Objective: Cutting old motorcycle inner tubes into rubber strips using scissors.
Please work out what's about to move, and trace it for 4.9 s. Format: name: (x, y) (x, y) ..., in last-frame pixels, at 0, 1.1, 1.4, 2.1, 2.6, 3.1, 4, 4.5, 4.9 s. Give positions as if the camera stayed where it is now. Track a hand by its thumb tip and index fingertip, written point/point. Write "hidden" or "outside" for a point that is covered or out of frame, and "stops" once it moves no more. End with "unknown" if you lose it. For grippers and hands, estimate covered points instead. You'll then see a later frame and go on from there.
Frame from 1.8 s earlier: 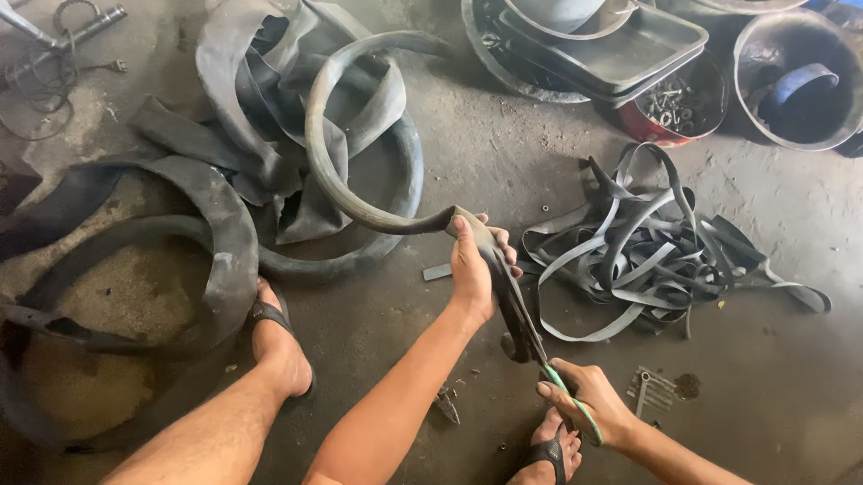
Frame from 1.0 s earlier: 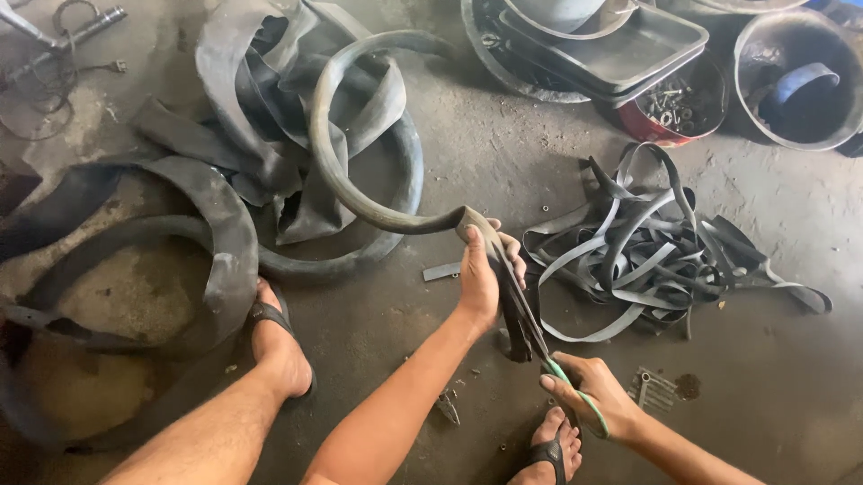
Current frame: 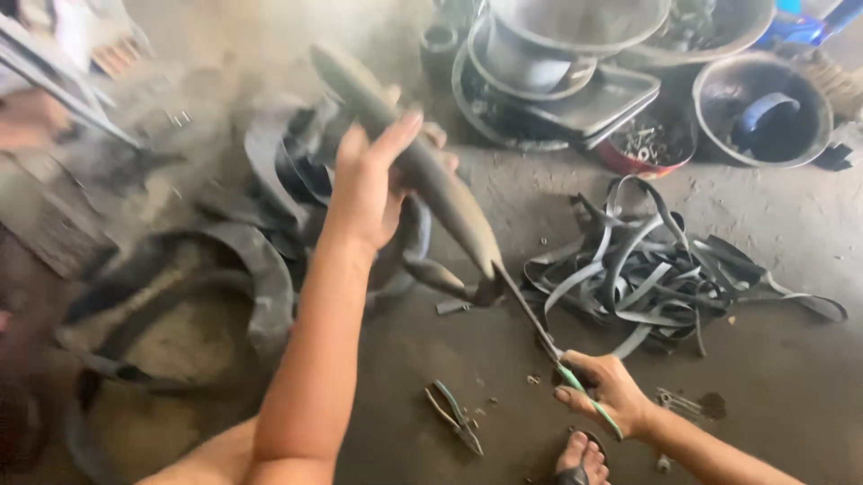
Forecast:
green-handled scissors: (562, 368) (490, 380) (485, 384) (487, 378) (484, 373) (487, 371) (497, 367) (497, 365) (504, 350)
black rubber inner tube: (431, 182) (495, 216) (488, 220) (484, 232) (486, 231) (487, 228) (508, 240) stops
left hand: (406, 112)/(399, 87) (478, 134)/(502, 135) (476, 166)/(502, 172) (467, 159)/(497, 167) (469, 157)/(501, 166) (466, 155)/(499, 162) (499, 198)/(531, 197) (497, 194)/(529, 196) (504, 217)/(532, 219)
right hand: (557, 394)/(573, 384) (494, 407)/(472, 381) (493, 417)/(461, 389) (483, 402)/(470, 387) (472, 383)/(481, 392) (473, 378)/(480, 391) (485, 373)/(495, 385) (484, 372)/(493, 389) (494, 360)/(490, 363)

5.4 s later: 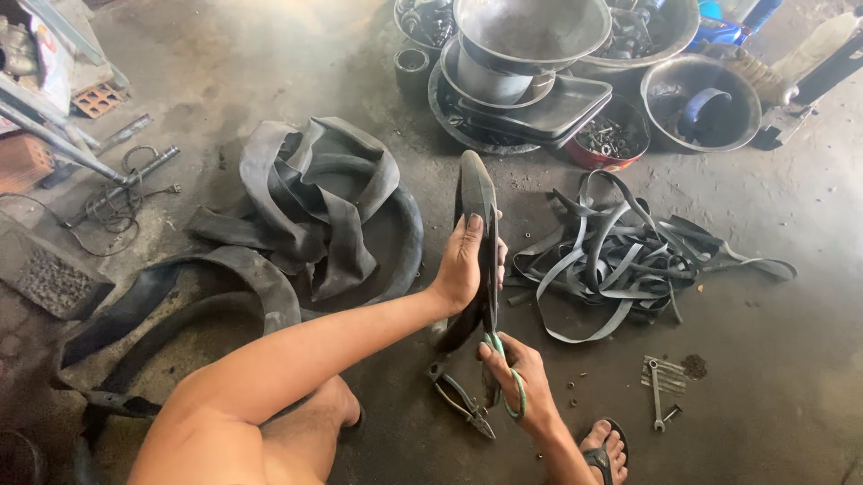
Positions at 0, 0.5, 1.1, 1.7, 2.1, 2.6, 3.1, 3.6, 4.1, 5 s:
green-handled scissors: (494, 342) (493, 344) (495, 351) (503, 352) (504, 351) (497, 358) (488, 363) (493, 355) (493, 352) (492, 347)
black rubber inner tube: (485, 240) (481, 238) (476, 229) (477, 228) (478, 228) (463, 227) (444, 212) (465, 214) (462, 216) (476, 227)
left hand: (473, 215)/(498, 219) (463, 205)/(495, 211) (458, 162)/(474, 169) (455, 158)/(477, 171) (458, 155)/(486, 185) (405, 143)/(481, 166) (417, 100)/(435, 109) (455, 138)/(461, 124) (442, 134)/(455, 122) (460, 176)/(475, 170)
right hand: (482, 346)/(489, 363) (483, 350)/(489, 366) (497, 376)/(481, 363) (490, 362)/(492, 371) (490, 362)/(498, 375) (484, 370)/(494, 380) (478, 381)/(486, 383) (501, 385)/(476, 364) (486, 368)/(487, 370) (494, 369)/(481, 359)

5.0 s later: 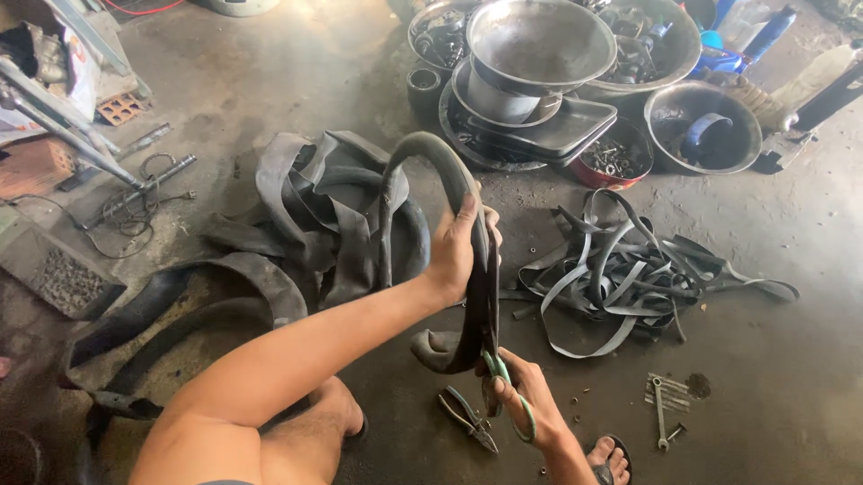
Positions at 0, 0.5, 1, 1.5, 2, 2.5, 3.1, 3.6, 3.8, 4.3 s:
black rubber inner tube: (480, 242) (478, 246) (477, 246) (484, 254) (484, 254) (461, 255) stops
left hand: (467, 193)/(480, 188) (461, 196)/(475, 189) (461, 195)/(474, 191) (474, 233)/(483, 230) (475, 231)/(485, 234) (427, 181)/(480, 197) (448, 170)/(452, 178) stops
right hand: (495, 382)/(482, 374) (490, 377)/(485, 378) (485, 374)/(490, 386) (497, 369)/(485, 377) (489, 368)/(488, 377) (481, 383)/(482, 392) (496, 390)/(476, 379) (483, 376)/(488, 383) stops

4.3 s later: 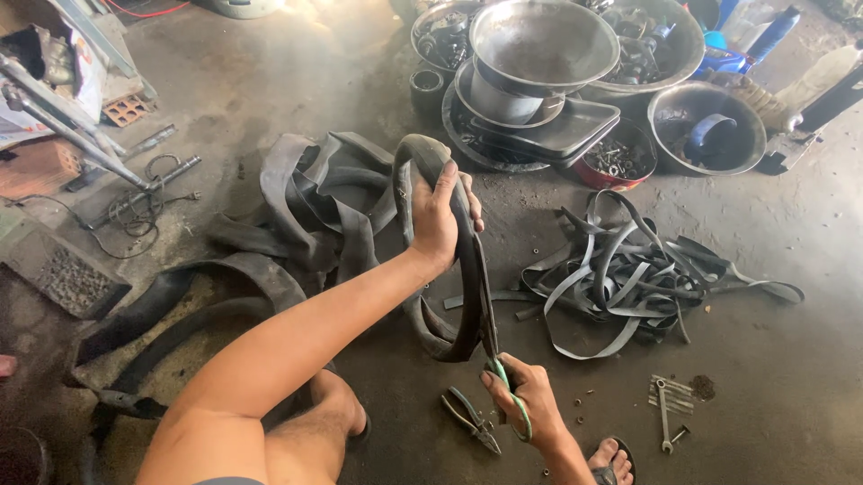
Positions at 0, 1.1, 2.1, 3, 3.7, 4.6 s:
black rubber inner tube: (469, 256) (481, 265) (482, 267) (484, 269) (490, 293) (470, 270)
left hand: (450, 161)/(458, 171) (468, 187)/(483, 200) (463, 179)/(479, 181) (458, 176)/(489, 183) (482, 215)/(506, 214) (436, 151)/(449, 147)
right hand: (483, 374)/(494, 388) (489, 369)/(500, 383) (510, 380)/(490, 374) (493, 372)/(502, 381) (498, 365)/(506, 377) (500, 394)/(480, 385)

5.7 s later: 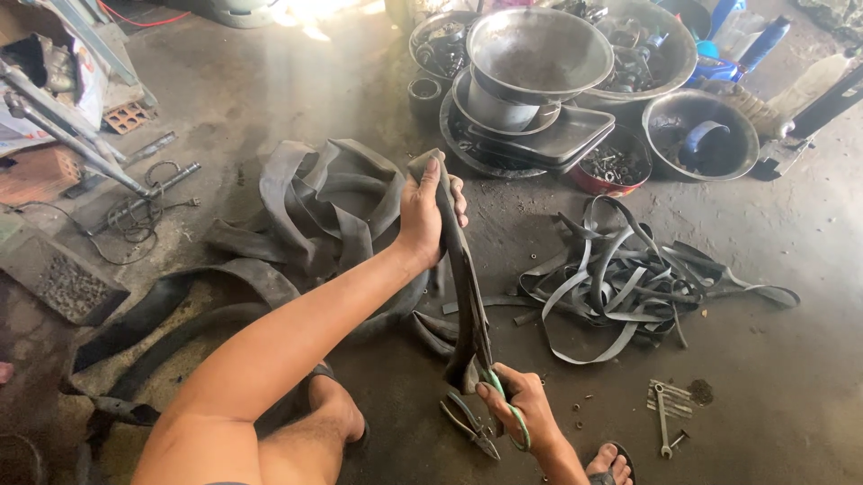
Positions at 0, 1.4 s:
black rubber inner tube: (464, 279) (476, 295)
left hand: (432, 157)/(446, 157) (462, 212)/(472, 212)
right hand: (478, 386)/(492, 397) (503, 384)/(480, 381)

